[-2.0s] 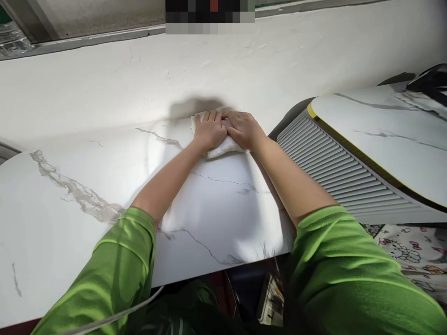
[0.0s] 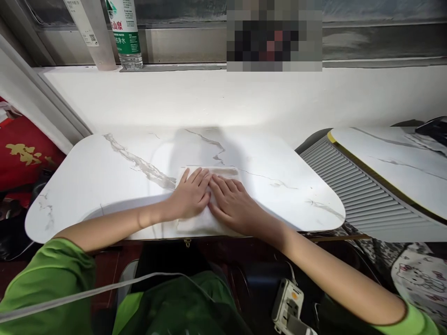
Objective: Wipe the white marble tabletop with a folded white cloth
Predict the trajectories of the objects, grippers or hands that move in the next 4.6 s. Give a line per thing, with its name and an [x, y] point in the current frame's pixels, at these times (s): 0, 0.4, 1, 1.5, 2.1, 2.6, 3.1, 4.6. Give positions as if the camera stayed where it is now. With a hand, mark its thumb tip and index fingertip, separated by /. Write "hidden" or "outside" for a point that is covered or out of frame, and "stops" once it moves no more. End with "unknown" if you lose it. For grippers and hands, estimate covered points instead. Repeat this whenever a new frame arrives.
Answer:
folded white cloth: [207, 201] [196, 188] [187, 145] [177, 208] [162, 166] [158, 149] [137, 212] [100, 205]
left hand: [210, 191]/[212, 175] [194, 179]/[197, 165] [184, 139]/[188, 131] [176, 198]/[181, 180] [160, 158]/[164, 147] [156, 144]/[160, 135] [135, 201]/[142, 183] [97, 188]/[107, 173]
right hand: [209, 200]/[205, 182] [195, 186]/[190, 171] [186, 142]/[183, 134] [178, 208]/[175, 186] [160, 163]/[159, 152] [156, 148]/[155, 141] [131, 214]/[136, 192] [93, 199]/[101, 178]

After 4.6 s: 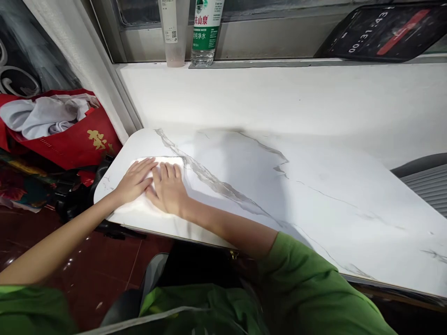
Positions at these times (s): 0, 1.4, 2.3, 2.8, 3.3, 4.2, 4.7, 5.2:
folded white cloth: [150, 194] [152, 158] [178, 149] [186, 150] [209, 211] [212, 141] [217, 165] [247, 215]
left hand: [151, 177]/[158, 164] [151, 151]/[158, 142] [176, 142]/[182, 136] [184, 142]/[190, 135] [213, 201]/[218, 181] [213, 134]/[218, 127] [218, 156]/[221, 146] [247, 202]/[250, 185]
right hand: [146, 187]/[154, 168] [148, 156]/[153, 147] [175, 147]/[176, 139] [184, 147]/[185, 139] [211, 214]/[206, 191] [212, 138]/[209, 132] [219, 163]/[213, 153] [248, 214]/[239, 194]

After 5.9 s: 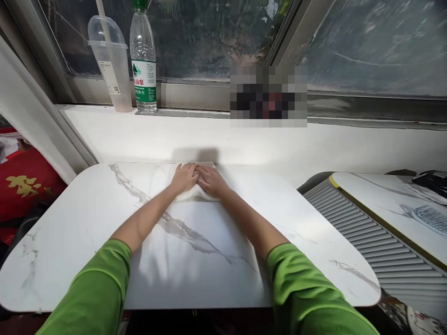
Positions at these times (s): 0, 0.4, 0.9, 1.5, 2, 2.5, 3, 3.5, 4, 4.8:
folded white cloth: [196, 182] [198, 184] [200, 186] [200, 186] [200, 186] [201, 187] [200, 187] [201, 192] [234, 238] [245, 213]
left hand: [196, 173]/[200, 168] [195, 176]/[198, 170] [195, 178]/[197, 172] [195, 178]/[197, 173] [195, 178]/[197, 172] [195, 178]/[198, 173] [196, 179]/[197, 172] [201, 186]/[202, 176] [238, 230]/[235, 210] [251, 205]/[245, 190]
right hand: [197, 177]/[191, 171] [200, 175]/[196, 172] [239, 120]/[244, 97] [241, 127]/[243, 104] [264, 109]/[301, 89] [266, 110]/[299, 97] [267, 109]/[295, 96] [201, 183]/[195, 174] [244, 230]/[234, 210] [252, 207]/[244, 191]

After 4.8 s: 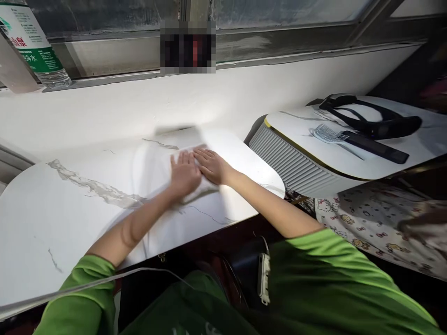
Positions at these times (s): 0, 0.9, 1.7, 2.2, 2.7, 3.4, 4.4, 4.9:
folded white cloth: [195, 173] [207, 143] [211, 194] [200, 176] [183, 147] [181, 214] [159, 160] [154, 224]
left hand: [196, 165]/[191, 153] [216, 136]/[211, 129] [217, 185]/[211, 169] [203, 170]/[200, 157] [185, 139]/[184, 132] [179, 206]/[180, 186] [154, 151]/[155, 145] [150, 213]/[154, 194]
right hand: [198, 165]/[191, 154] [218, 136]/[210, 129] [221, 184]/[210, 169] [207, 168]/[200, 156] [189, 138]/[182, 134] [184, 205]/[178, 186] [159, 153]/[157, 145] [155, 215]/[151, 195]

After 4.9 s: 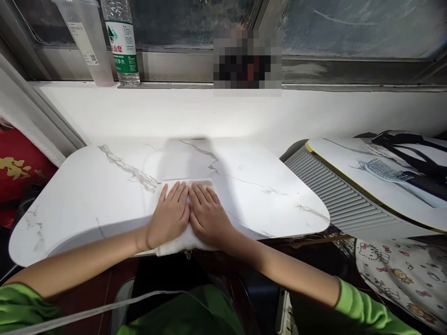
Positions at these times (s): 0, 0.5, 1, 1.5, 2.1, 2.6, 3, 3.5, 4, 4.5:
folded white cloth: [187, 217] [170, 160] [169, 170] [157, 216] [147, 157] [131, 209] [120, 199] [127, 160] [102, 196] [74, 219]
left hand: [186, 204]/[190, 189] [168, 152]/[172, 146] [166, 160]/[170, 153] [155, 201]/[159, 187] [144, 150]/[150, 144] [127, 198]/[133, 183] [116, 192]/[121, 179] [123, 152]/[130, 146] [97, 188]/[107, 176] [69, 205]/[80, 189]
right hand: [190, 208]/[187, 189] [172, 154]/[170, 148] [170, 163]/[169, 155] [159, 204]/[158, 188] [148, 152]/[148, 146] [132, 201]/[133, 183] [121, 194]/[121, 179] [126, 154]/[128, 148] [101, 192]/[105, 176] [70, 209]/[76, 190]

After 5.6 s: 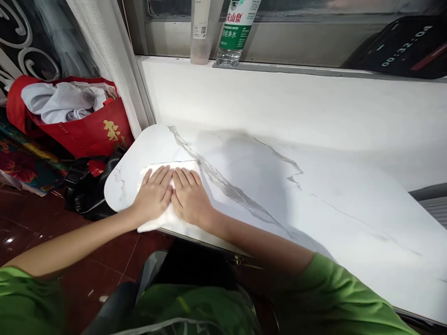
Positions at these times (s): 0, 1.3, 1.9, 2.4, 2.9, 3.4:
folded white cloth: [170, 198] [221, 191] [234, 159] [240, 154] [263, 214] [266, 155]
left hand: [169, 186]/[173, 171] [222, 182]/[225, 168] [236, 150]/[240, 143] [241, 147]/[244, 139] [270, 204]/[276, 188] [269, 146]/[271, 139]
right hand: [172, 190]/[172, 172] [227, 186]/[225, 170] [240, 154]/[237, 143] [247, 151]/[243, 140] [276, 211]/[267, 188] [274, 150]/[267, 140]

